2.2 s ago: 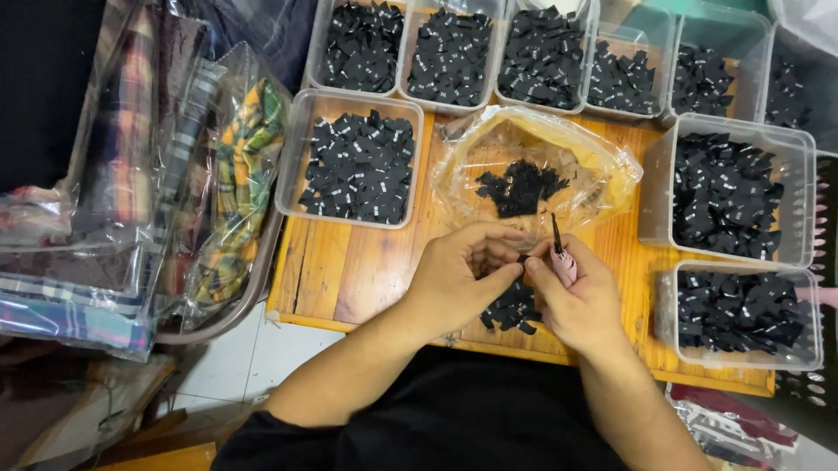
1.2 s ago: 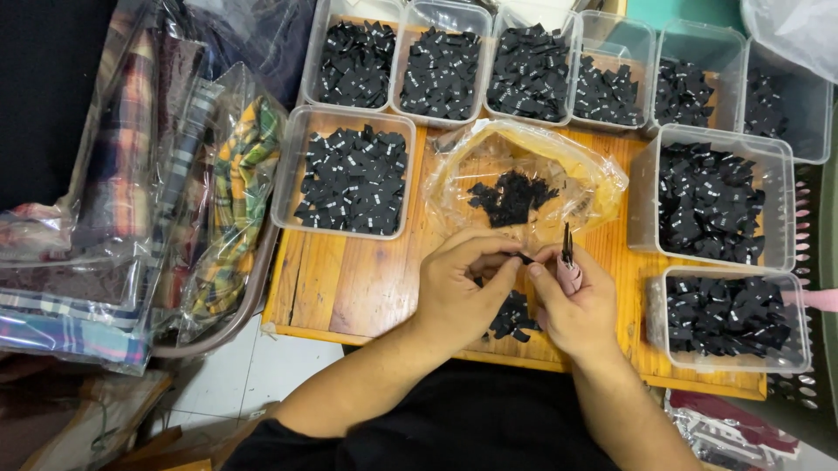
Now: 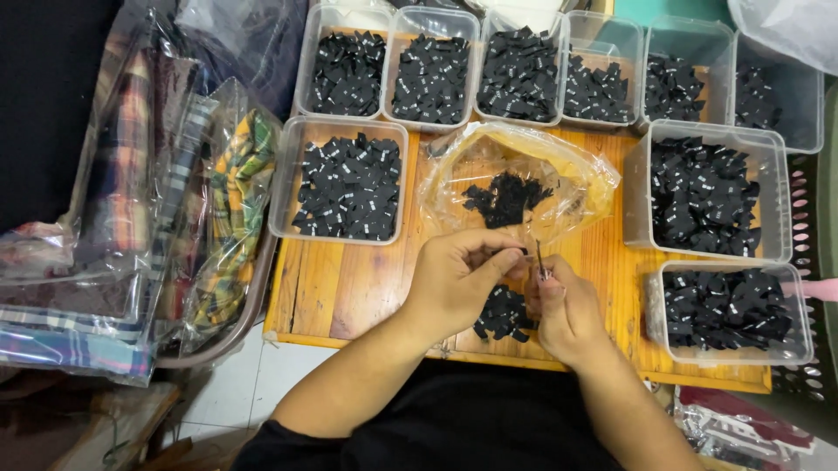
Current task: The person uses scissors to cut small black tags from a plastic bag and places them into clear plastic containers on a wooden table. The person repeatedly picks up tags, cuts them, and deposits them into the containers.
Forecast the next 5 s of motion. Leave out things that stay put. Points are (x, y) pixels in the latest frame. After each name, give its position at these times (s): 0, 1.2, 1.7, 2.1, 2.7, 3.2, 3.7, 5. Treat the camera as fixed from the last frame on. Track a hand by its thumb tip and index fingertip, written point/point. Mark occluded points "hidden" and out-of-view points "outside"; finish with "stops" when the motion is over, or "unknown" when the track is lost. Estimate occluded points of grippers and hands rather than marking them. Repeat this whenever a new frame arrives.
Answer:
pink-handled thread snips: (542, 272) (532, 265) (528, 255) (530, 249) (529, 241) (552, 251) (558, 252) (540, 253)
small black fabric tag: (522, 251) (525, 247) (523, 237) (524, 232) (523, 226) (521, 221) (525, 218) (533, 233)
left hand: (518, 250)/(525, 241) (525, 247)/(532, 241) (523, 239)/(529, 238) (526, 238)/(531, 237) (514, 225)/(521, 228) (514, 223)/(524, 219) (527, 227)/(526, 207) (531, 236)/(520, 208)
right hand: (551, 279)/(529, 291) (538, 270)/(520, 277) (540, 261)/(518, 273) (543, 257)/(519, 275) (539, 241)/(522, 279) (566, 250)/(539, 283) (571, 251)/(541, 282) (548, 261)/(527, 278)

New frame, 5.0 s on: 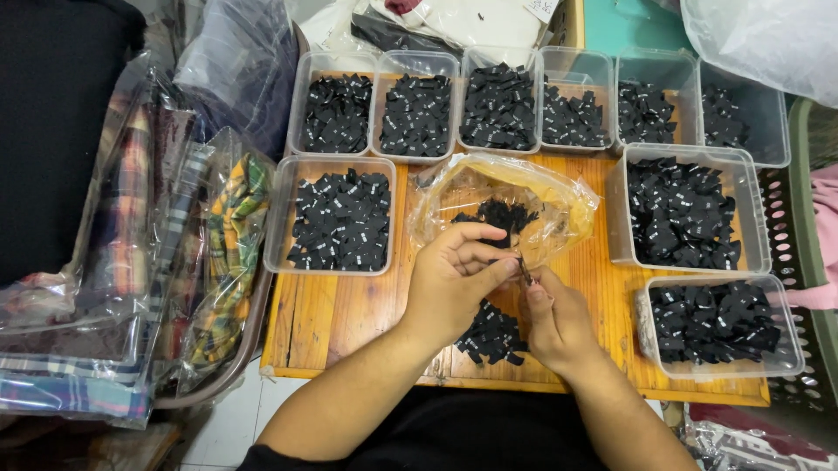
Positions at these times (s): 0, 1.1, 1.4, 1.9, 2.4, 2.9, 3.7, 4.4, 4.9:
pink-handled thread snips: (528, 277) (523, 274) (545, 269) (560, 274) (548, 275) stops
small black fabric tag: (517, 259) (512, 255) (504, 245) (522, 241) hidden hidden hidden hidden hidden
left hand: (515, 262)/(504, 236) (513, 260)/(492, 239) (495, 249)/(491, 229) (519, 247)/(520, 231) (584, 139)/(596, 131) (564, 120)/(585, 106) (473, 302)/(482, 290) (460, 324)/(465, 312) (467, 330)/(470, 307)
right hand: (535, 284)/(517, 302) (533, 278)/(512, 298) (558, 274)/(531, 302) (573, 276)/(548, 303) (563, 281)/(540, 300) (556, 285)/(544, 303) (562, 281)/(544, 297) (555, 285)/(536, 301) (558, 283)/(538, 302)

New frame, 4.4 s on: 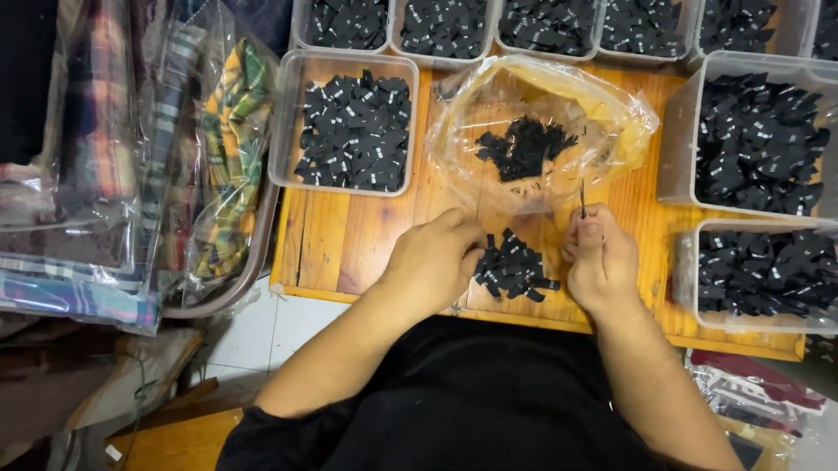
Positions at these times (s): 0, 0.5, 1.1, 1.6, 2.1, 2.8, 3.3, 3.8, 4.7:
pink-handled thread snips: (584, 215) (583, 213) (571, 221) (589, 187) (570, 203) (559, 208) (554, 206) (552, 206) (545, 203)
small black fabric tag: hidden (488, 250) (514, 229) (542, 183) stops
left hand: (478, 256)/(484, 244) (486, 263)/(491, 238) (504, 236)/(521, 199) (544, 194)/(548, 174) (541, 179)/(549, 171) (542, 177)/(544, 171) (541, 176)/(544, 172) (547, 181)/(553, 176) (548, 180)/(553, 176)
right hand: (593, 219)/(565, 237) (596, 217)/(568, 238) (530, 231)/(528, 208) (549, 188)/(547, 180) (590, 209)/(553, 220) (567, 208)/(546, 215) (565, 210)/(545, 218) (561, 212)/(541, 220) (553, 211)/(544, 236)

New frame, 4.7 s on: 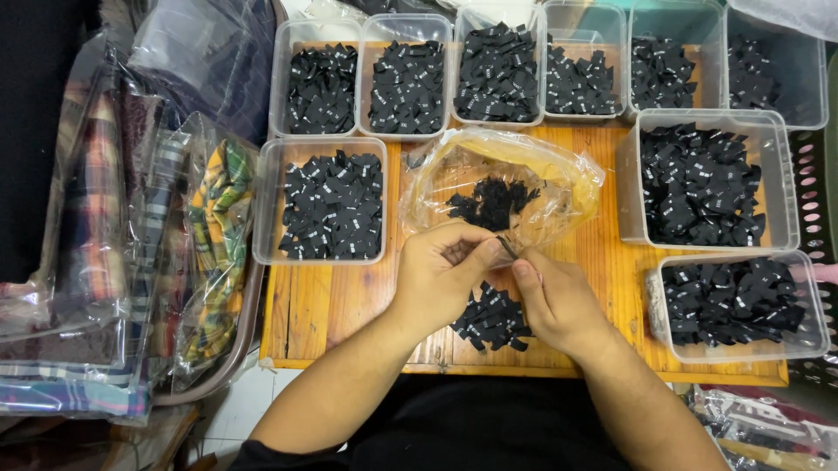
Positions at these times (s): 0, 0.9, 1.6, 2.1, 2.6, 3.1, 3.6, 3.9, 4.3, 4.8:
pink-handled thread snips: (513, 255) (515, 253) (511, 254) (528, 253) (528, 255) (529, 256) (531, 256) (529, 256) (519, 258) (513, 262)
small black fabric tag: (500, 239) (498, 237) (497, 240) (496, 237) (483, 225) (473, 220) (467, 227) (479, 234) (489, 237) (494, 246)
left hand: (505, 242)/(509, 238) (496, 238)/(500, 234) (498, 244)/(500, 240) (490, 243)/(493, 232) (481, 231)/(485, 220) (470, 225)/(479, 207) (467, 229)/(469, 206) (469, 233)/(478, 223) (484, 239)/(482, 222) (487, 248)/(476, 225)
right hand: (521, 263)/(518, 285) (529, 257)/(523, 288) (518, 262)/(517, 287) (541, 257)/(525, 295) (539, 256)/(526, 291) (540, 255)/(527, 291) (541, 256)/(526, 294) (541, 257)/(525, 295) (532, 261)/(517, 285) (521, 266)/(516, 285)

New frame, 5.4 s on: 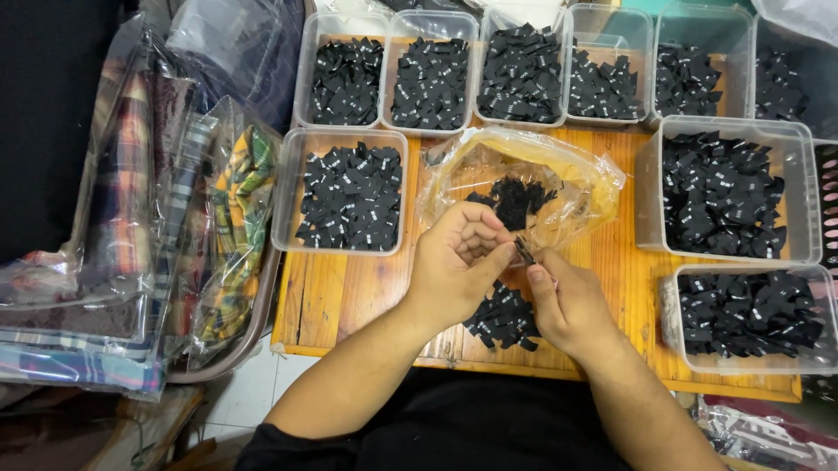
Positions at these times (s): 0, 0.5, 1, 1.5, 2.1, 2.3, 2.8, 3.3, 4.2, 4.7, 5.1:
pink-handled thread snips: (528, 258) (527, 257) (524, 257) (534, 254) (590, 247) (586, 252) (585, 254) (580, 258) (579, 254) (594, 225) (578, 234)
small black fabric tag: (516, 242) (515, 243) (513, 242) (515, 244) (491, 238) (413, 216) hidden hidden hidden hidden hidden
small black fabric tag: hidden hidden hidden hidden hidden hidden hidden hidden (525, 250) (547, 226) (537, 217)
left hand: (511, 245)/(499, 226) (511, 246)/(499, 227) (508, 247)/(500, 229) (505, 244)/(498, 226) (483, 244)/(481, 222) (413, 222)/(411, 208) (417, 236)/(423, 232) (483, 312)/(481, 301) (517, 257)/(521, 241) (541, 228)/(542, 206) (531, 217)/(537, 205)
right hand: (537, 266)/(524, 277) (535, 266)/(527, 280) (533, 265)/(529, 285) (543, 254)/(530, 283) (603, 252)/(569, 270) (601, 255)/(568, 273) (603, 259)/(566, 273) (596, 261)/(561, 275) (549, 262)/(542, 248) (560, 225)/(558, 221) (581, 241)/(555, 225)

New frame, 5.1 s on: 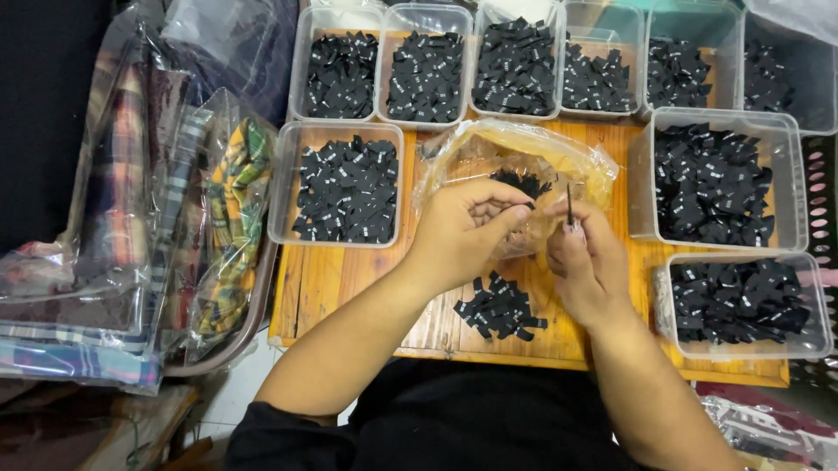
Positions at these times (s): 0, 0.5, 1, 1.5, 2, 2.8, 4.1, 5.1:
pink-handled thread snips: (571, 222) (542, 230) (540, 229) (537, 231) (550, 227) (550, 231) (534, 233) (527, 230)
small black fabric tag: (530, 205) (522, 200) (524, 203) (520, 204) (517, 204) (508, 200) (524, 213) (518, 210)
left hand: (524, 205)/(530, 194) (516, 203)/(520, 197) (517, 204)/(521, 200) (519, 208)/(523, 206) (509, 201)/(514, 187) (501, 196)/(501, 181) (516, 215)/(511, 190) (511, 214)/(506, 189)
right hand: (573, 229)/(549, 214) (551, 237)/(540, 251) (547, 236)/(538, 250) (547, 238)/(536, 252) (563, 235)/(542, 254) (561, 235)/(538, 255) (547, 242)/(527, 256) (541, 238)/(525, 258)

